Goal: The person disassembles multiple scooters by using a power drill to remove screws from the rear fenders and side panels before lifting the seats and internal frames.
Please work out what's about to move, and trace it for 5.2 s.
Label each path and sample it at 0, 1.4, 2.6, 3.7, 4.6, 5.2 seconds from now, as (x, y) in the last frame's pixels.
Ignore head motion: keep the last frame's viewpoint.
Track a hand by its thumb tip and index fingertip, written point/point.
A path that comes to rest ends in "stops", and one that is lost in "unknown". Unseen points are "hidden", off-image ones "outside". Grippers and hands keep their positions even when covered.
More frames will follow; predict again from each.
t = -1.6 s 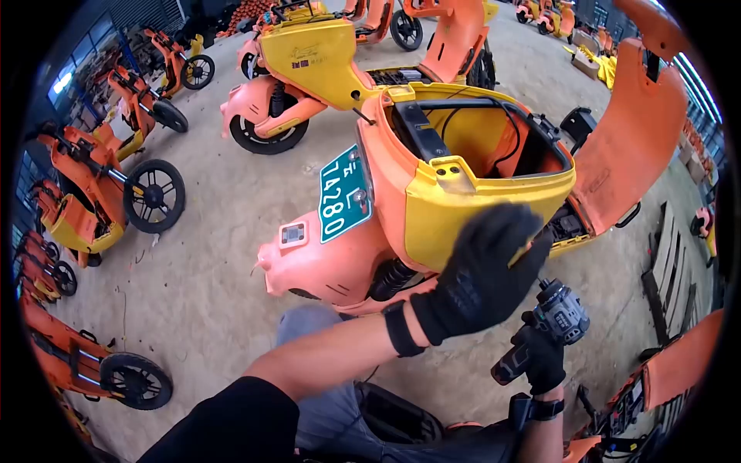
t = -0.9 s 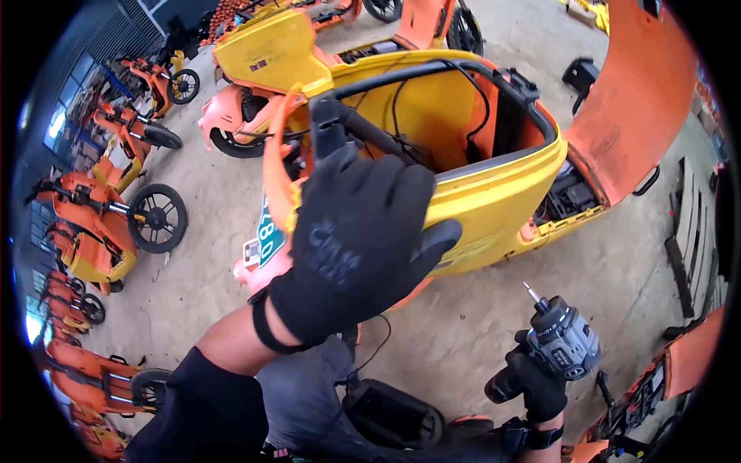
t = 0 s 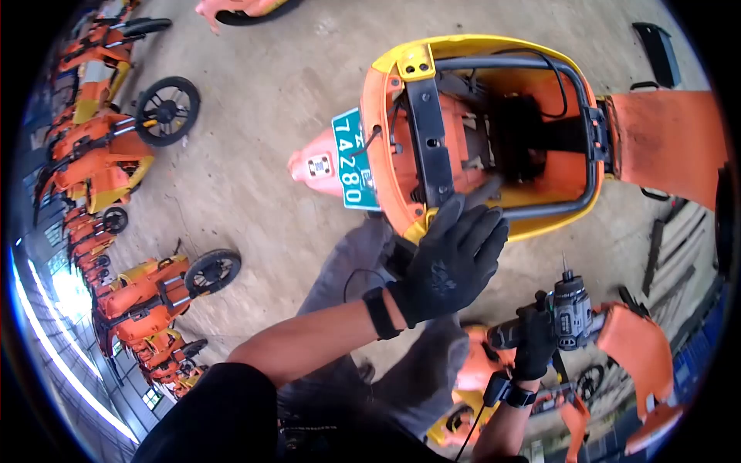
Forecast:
grey cordless power drill: (568, 313) (461, 266) (450, 267) (409, 302) (406, 276) (412, 270)
left hand: (487, 260)/(497, 229) (354, 118)/(339, 105) (189, 247)/(184, 244) (207, 29)/(214, 34) outside outside
right hand: (527, 316)/(524, 305) (449, 295)/(467, 271) (453, 274)/(450, 243) (361, 295)/(369, 287) (366, 263)/(386, 259) (370, 258)/(381, 257)

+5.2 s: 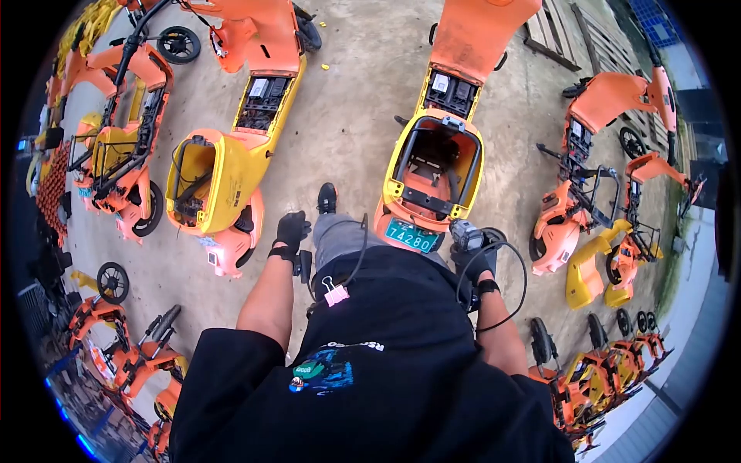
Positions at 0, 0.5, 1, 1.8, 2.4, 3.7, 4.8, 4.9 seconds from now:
grey cordless power drill: (467, 236) (472, 232) (474, 233) (468, 228) (472, 231) (471, 232) (492, 263) (492, 278)
left hand: (301, 209)/(306, 215) (303, 212)/(305, 215) (301, 219)/(302, 223) (305, 221)/(307, 224) (310, 226)/(308, 227) (313, 224)/(313, 229) (385, 197)/(379, 195) (412, 200)/(408, 198)
right hand: (452, 252)/(454, 247) (453, 253)/(452, 253) (456, 248)/(455, 242) (458, 242)/(463, 232) (456, 243)/(456, 228) (456, 247)/(461, 230) (478, 275)/(482, 271) (476, 286)/(480, 289)

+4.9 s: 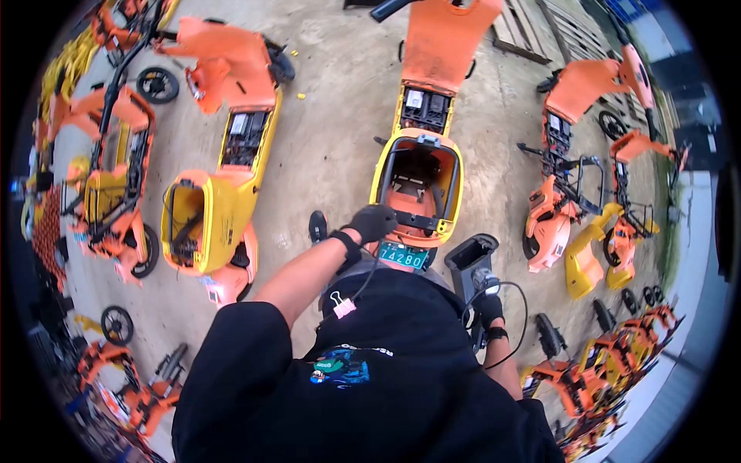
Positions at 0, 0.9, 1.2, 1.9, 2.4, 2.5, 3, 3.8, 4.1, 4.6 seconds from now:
grey cordless power drill: (485, 284) hidden hidden hidden hidden hidden hidden hidden (473, 304) (471, 241)
left hand: (394, 220)/(390, 218) (435, 234)/(426, 232) (434, 236)/(425, 234) (437, 233)/(430, 232) (438, 234)/(430, 232) (437, 234)/(430, 231) (434, 234)/(428, 232) (414, 236)/(415, 233) (398, 212)/(398, 216) (321, 207)/(323, 209)
right hand: (471, 294)/(475, 296) (467, 262)/(470, 264) (467, 260)/(470, 261) (469, 256)/(472, 255) (470, 256)/(473, 254) (469, 255)/(472, 253) (470, 258)/(473, 254) (468, 268)/(472, 261) (467, 287)/(471, 278) (463, 261)/(464, 250)

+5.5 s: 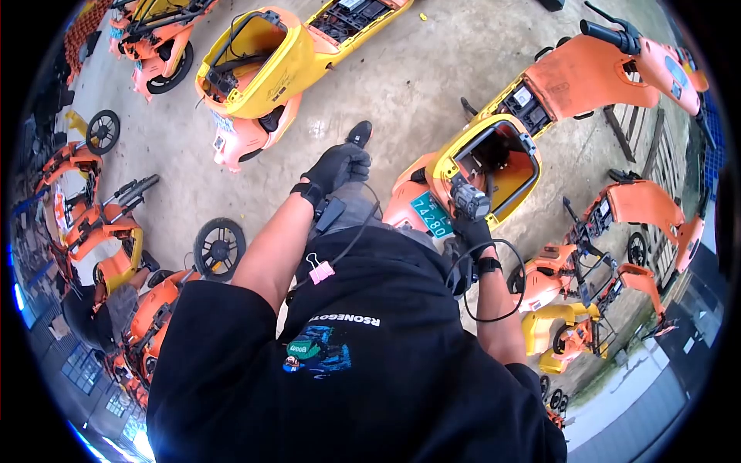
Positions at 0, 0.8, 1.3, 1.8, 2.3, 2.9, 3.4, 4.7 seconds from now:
grey cordless power drill: (469, 198) (467, 197) (461, 190) (471, 191) (475, 193) (493, 279) hidden hidden
left hand: (362, 148)/(364, 153) (361, 145)/(363, 150) (365, 150)/(368, 153) (371, 149)/(375, 156) (382, 146)/(386, 154) (448, 165)/(444, 168) (452, 182)/(447, 170) (453, 185)/(454, 181)
right hand: (453, 219)/(455, 211) (454, 217)/(459, 206) (467, 203)/(469, 196) (465, 207)/(467, 204) (465, 215)/(467, 209) (473, 289)/(476, 288) (419, 336)/(416, 340) (422, 336)/(419, 337)

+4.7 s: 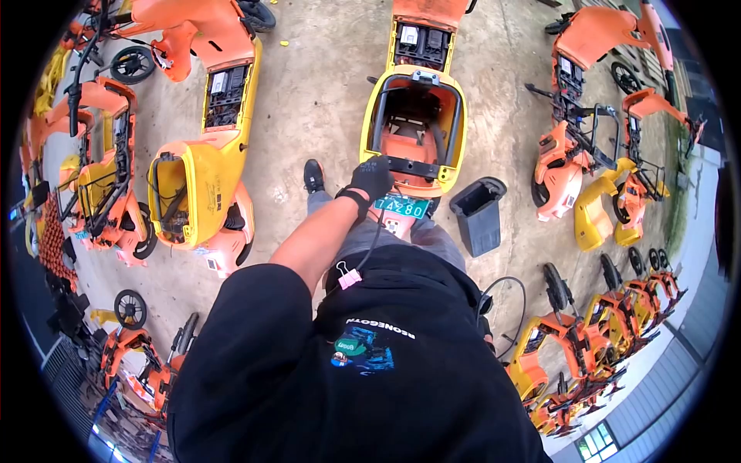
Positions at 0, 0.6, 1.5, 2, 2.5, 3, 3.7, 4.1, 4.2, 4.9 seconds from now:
grey cordless power drill: hidden (505, 241) (429, 199) (425, 174) (421, 114) (407, 126) (397, 134) stops
left hand: (386, 170)/(385, 166) (389, 171)/(395, 178) (412, 199)/(419, 206) (400, 159)/(401, 177) (379, 98)/(361, 110) (388, 99)/(365, 108) stops
right hand: (467, 310)/(468, 312) (491, 260)/(491, 254) (429, 230)/(444, 209) (424, 198)/(439, 189) (425, 130)/(438, 125) (416, 137)/(421, 134) (407, 142)/(411, 136) (408, 143)/(411, 135) (408, 144)/(412, 137) (405, 134)/(406, 131)

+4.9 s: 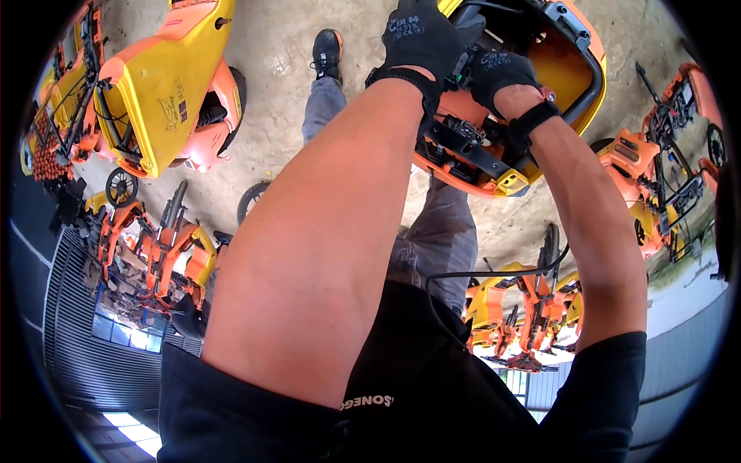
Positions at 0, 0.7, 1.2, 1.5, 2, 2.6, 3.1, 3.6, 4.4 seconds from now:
grey cordless power drill: (468, 64) (476, 57) (508, 68) (548, 119) (552, 168) (561, 177) (568, 173) (531, 83) (543, 93)
left hand: (479, 24)/(433, 10) (476, 21)/(432, 10) (477, 22)/(434, 8) (477, 14)/(419, 2) (489, 150)/(484, 184) (447, 155)/(461, 166) (395, 11)/(391, 25) (471, 30)/(423, 11) (468, 29)/(431, 16)
right hand: (482, 73)/(484, 66) (494, 80)/(499, 65) (526, 103)/(532, 85) (549, 156)/(564, 145) (539, 213)/(565, 197) (540, 213)/(561, 203) (551, 208)/(573, 201) (544, 113)/(552, 98) (507, 100)/(508, 95)

